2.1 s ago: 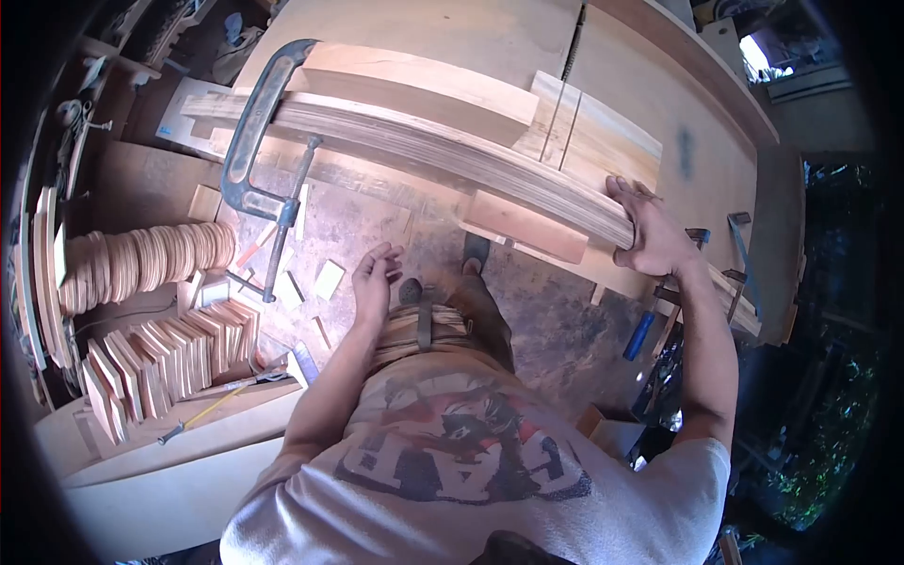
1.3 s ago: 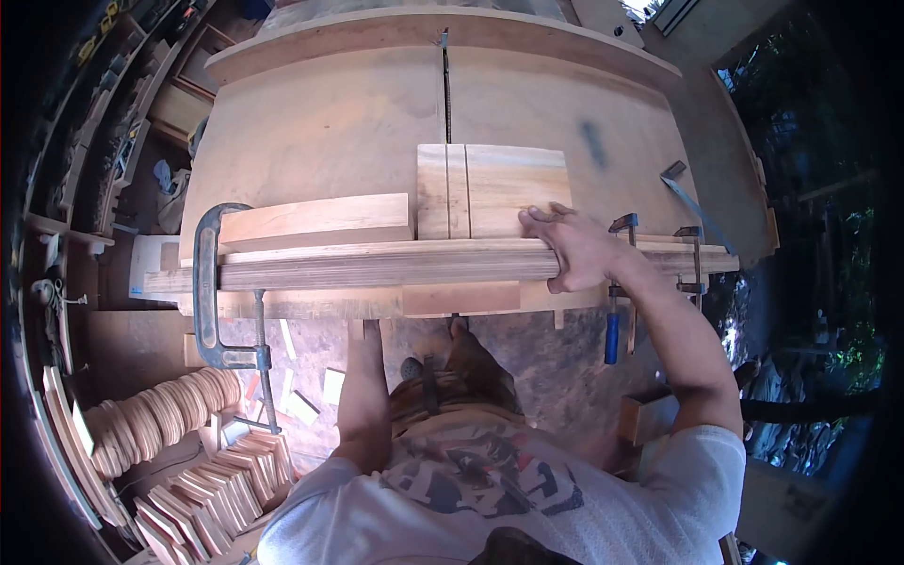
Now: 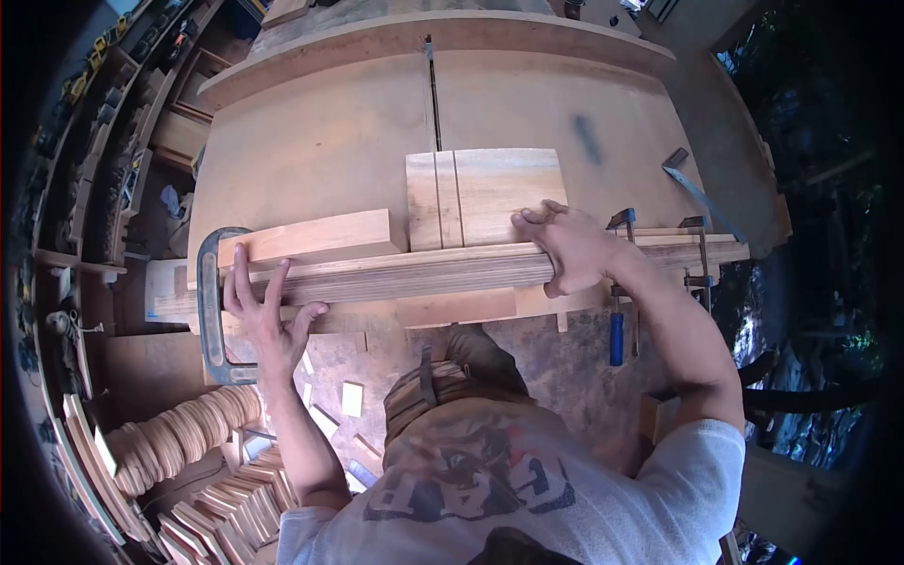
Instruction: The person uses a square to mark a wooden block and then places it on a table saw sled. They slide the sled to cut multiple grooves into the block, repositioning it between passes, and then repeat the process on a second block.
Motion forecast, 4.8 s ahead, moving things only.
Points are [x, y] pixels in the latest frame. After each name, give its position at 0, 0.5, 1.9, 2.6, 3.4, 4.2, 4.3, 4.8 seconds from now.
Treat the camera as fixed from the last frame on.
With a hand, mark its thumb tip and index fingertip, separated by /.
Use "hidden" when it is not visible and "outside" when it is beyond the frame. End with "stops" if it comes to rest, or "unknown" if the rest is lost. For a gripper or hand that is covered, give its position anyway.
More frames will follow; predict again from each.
plywood table saw sled: [441, 172] [441, 150] [439, 201] [439, 191] [441, 197] [442, 189] [442, 185] [445, 105]
grooved wooden block with a knot: [484, 196] [482, 187] [489, 275] [484, 260] [483, 243] [484, 242] [484, 240] [489, 143]
left hand: [327, 304]/[281, 259] [326, 289]/[264, 212] [311, 385]/[262, 309] [306, 376]/[259, 295] [320, 352]/[266, 275] [301, 352]/[267, 265] [300, 351]/[269, 263] [292, 243]/[276, 138]
right hand: [556, 284]/[523, 217] [544, 272]/[525, 225] [540, 365]/[527, 306] [535, 373]/[522, 293] [543, 356]/[528, 283] [552, 348]/[534, 282] [551, 346]/[533, 281] [550, 231]/[542, 176]

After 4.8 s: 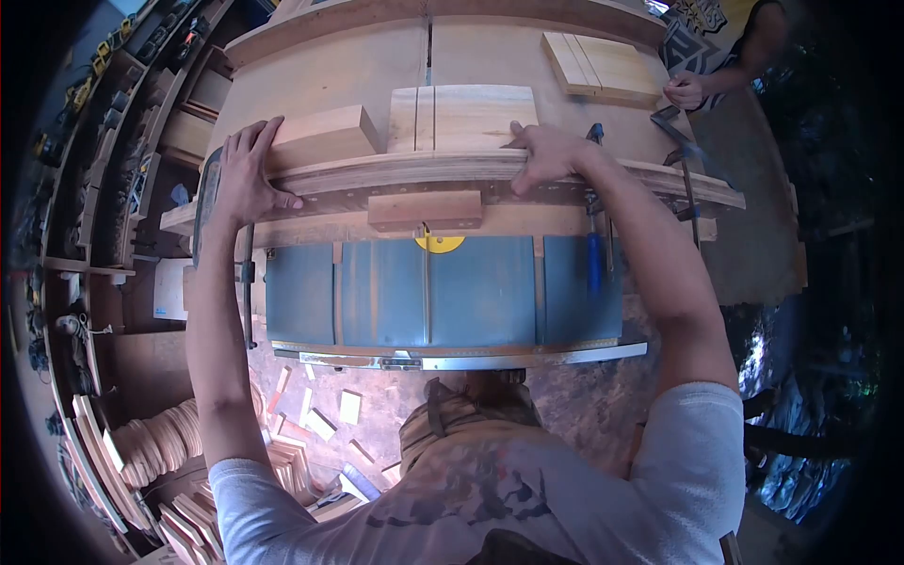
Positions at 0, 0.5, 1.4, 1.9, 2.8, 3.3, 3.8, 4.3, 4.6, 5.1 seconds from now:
plywood table saw sled: [431, 96] [429, 67] [426, 173] [421, 176] [421, 176] [421, 176] [421, 176] [425, 163] [425, 157] [439, 92]
grooved wooden block with a knot: [463, 117] [462, 89] [466, 208] [464, 216] [464, 203] [464, 202] [462, 200] [461, 196] [461, 186] [477, 115]
left hand: [290, 207]/[279, 116] [295, 166]/[288, 86] [293, 315]/[266, 232] [297, 266]/[278, 224] [388, 217]/[380, 222] [388, 214]/[379, 219] [350, 210]/[337, 160] [290, 289]/[303, 186] [286, 281]/[303, 184] [308, 177]/[331, 96]
right hand: [523, 190]/[516, 146] [514, 153]/[513, 125] [534, 313]/[515, 241] [523, 282]/[507, 233] [519, 269]/[510, 230] [521, 291]/[510, 228] [531, 289]/[500, 229] [535, 281]/[504, 231] [533, 271]/[506, 218] [531, 182]/[505, 132]

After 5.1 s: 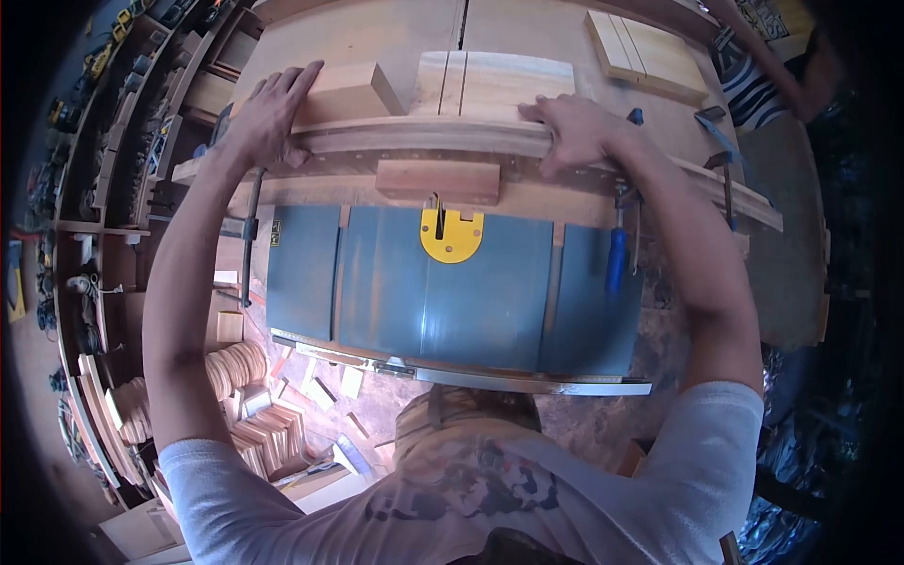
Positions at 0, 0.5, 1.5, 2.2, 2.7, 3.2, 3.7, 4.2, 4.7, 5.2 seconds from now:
plywood table saw sled: [458, 59] [453, 50] [423, 189] stops
grooved wooden block with a knot: [494, 86] [490, 77] [474, 250] [454, 280] [477, 293] [445, 335] [454, 406] [465, 395] [474, 409] [483, 489]
left hand: [291, 153]/[317, 61] [294, 133]/[309, 63] [338, 346]/[365, 337] [331, 404]/[287, 371] [390, 311]/[402, 265] [381, 389]/[365, 356] [378, 426]/[383, 374] [413, 416]/[396, 361] [431, 436]/[409, 393] [432, 520]/[387, 484]
right hand: [555, 175]/[530, 110] [545, 160]/[525, 103] [523, 234]/[559, 179] [537, 330]/[542, 280] [544, 334]/[549, 282] [572, 384]/[563, 367] [538, 470]/[526, 477] [537, 444]/[513, 434] [525, 437]/[572, 392] [533, 493]/[540, 458]

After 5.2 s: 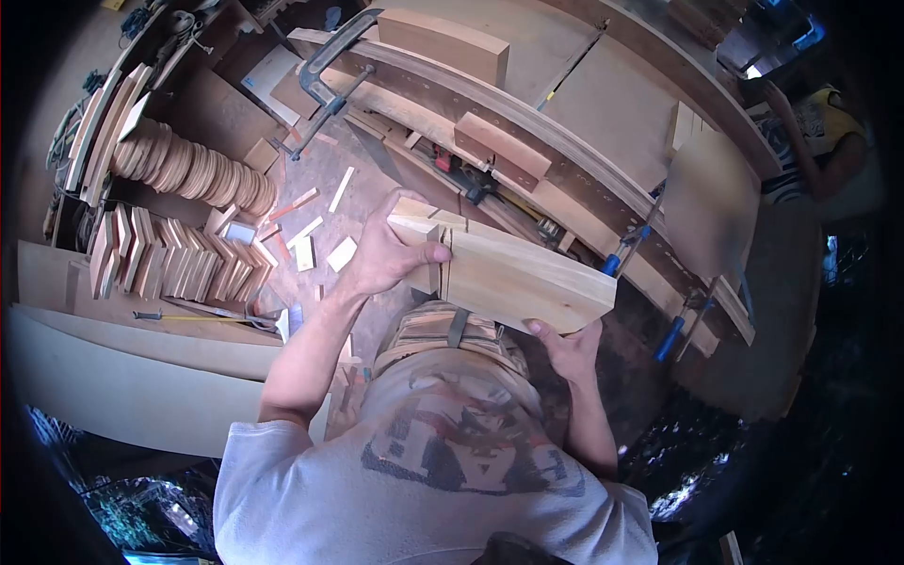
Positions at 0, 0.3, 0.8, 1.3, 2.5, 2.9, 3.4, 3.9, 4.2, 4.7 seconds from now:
grooved wooden block with a knot: [501, 268] [487, 265] [439, 246] [464, 231] [559, 182] [501, 172] [708, 100] [775, 132] [771, 135] [789, 91]
left hand: [450, 256]/[429, 207] [441, 255]/[409, 196] [396, 220]/[374, 147] [405, 232]/[399, 156] [453, 217]/[412, 164] [410, 175]/[396, 137] [358, 239]/[368, 206] [398, 209]/[395, 173] [440, 179]/[425, 156] [530, 148]/[525, 126]
right hand: [529, 322]/[550, 288] [517, 323]/[541, 292] [485, 312]/[523, 277] [500, 293]/[544, 263] [600, 266]/[625, 239] [521, 267]/[577, 239] [668, 205]/[745, 213] [802, 156]/[801, 176] [791, 158]/[789, 167] [763, 124]/[770, 143]

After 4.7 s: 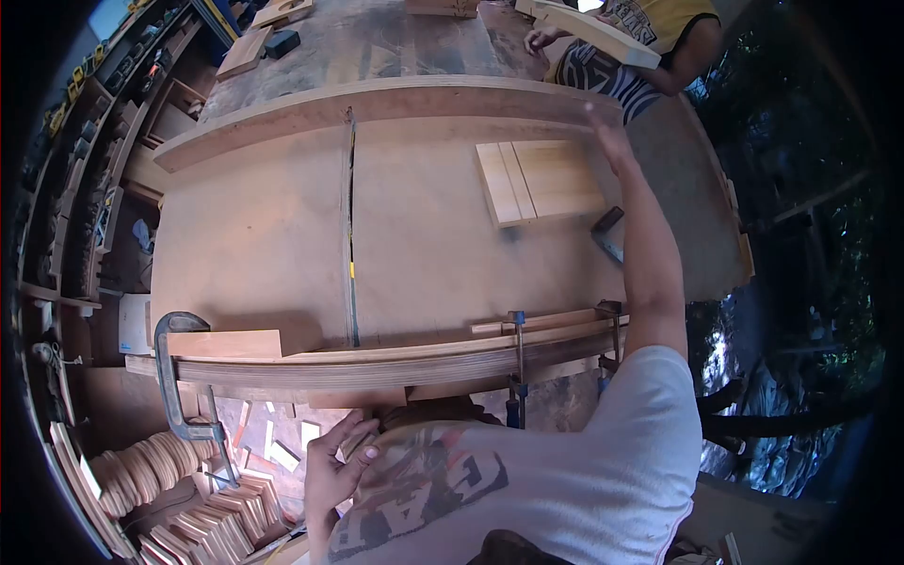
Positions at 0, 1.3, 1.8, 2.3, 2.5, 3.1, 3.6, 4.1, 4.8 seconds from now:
yellowish grooved wooden block: [540, 181] [392, 292] [375, 291] [392, 263] [404, 280] [376, 276] [375, 262] [374, 259] [367, 256]
left hand: [379, 450]/[358, 411] [337, 378]/[298, 338] [252, 348]/[235, 320] [255, 297]/[244, 265] [280, 286]/[267, 258] [308, 272]/[299, 248] [315, 283]/[316, 239] [309, 290]/[313, 243] [304, 277]/[320, 242]
right hand: [585, 105]/[599, 107] [486, 287]/[446, 276] [462, 289]/[420, 285] [455, 277]/[440, 243] [459, 249]/[453, 236] [425, 273]/[448, 261] [448, 275]/[449, 236] [456, 269]/[447, 229] [457, 268]/[444, 226]

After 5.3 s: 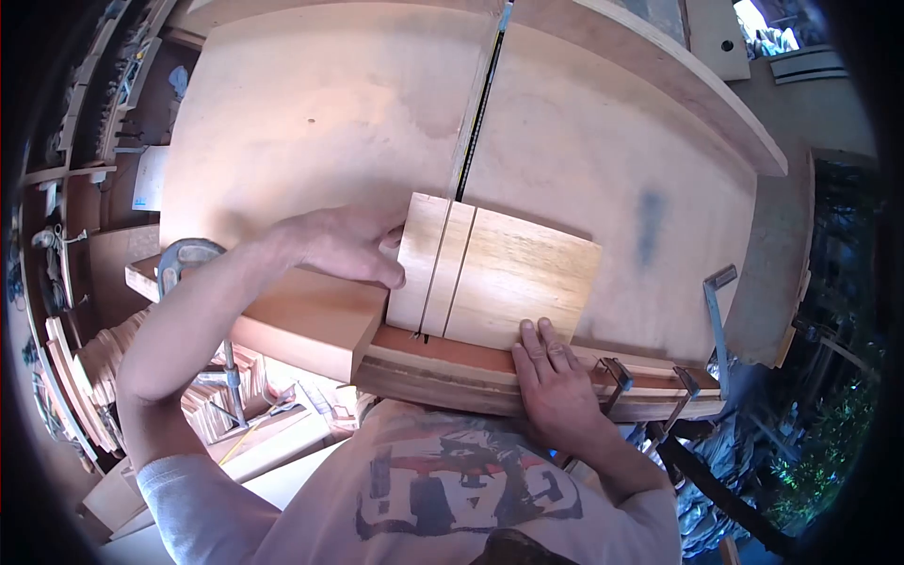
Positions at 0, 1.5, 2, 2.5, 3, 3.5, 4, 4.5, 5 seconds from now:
plywood table saw sled: [463, 184] [463, 184] [461, 187] [485, 151] [520, 97] [457, 268] stops
yellowish grooved wooden block: [493, 274] [499, 285] [502, 275] [520, 265] [555, 209] [482, 366] [474, 373] [474, 363] [477, 362]
left hand: [396, 287]/[427, 229] [344, 372]/[318, 348] [289, 336]/[264, 287] [288, 291]/[276, 242] [325, 226]/[328, 142] [310, 402]/[292, 397] [305, 412]/[287, 407] [303, 403]/[286, 398] [303, 397]/[291, 392]
right hand: [520, 397]/[523, 344] [539, 384]/[543, 332] [542, 381]/[543, 320] [549, 359]/[555, 315] [572, 296]/[576, 251] [503, 436]/[514, 391] [506, 455]/[507, 405] [515, 445]/[511, 400] [516, 449]/[520, 395]

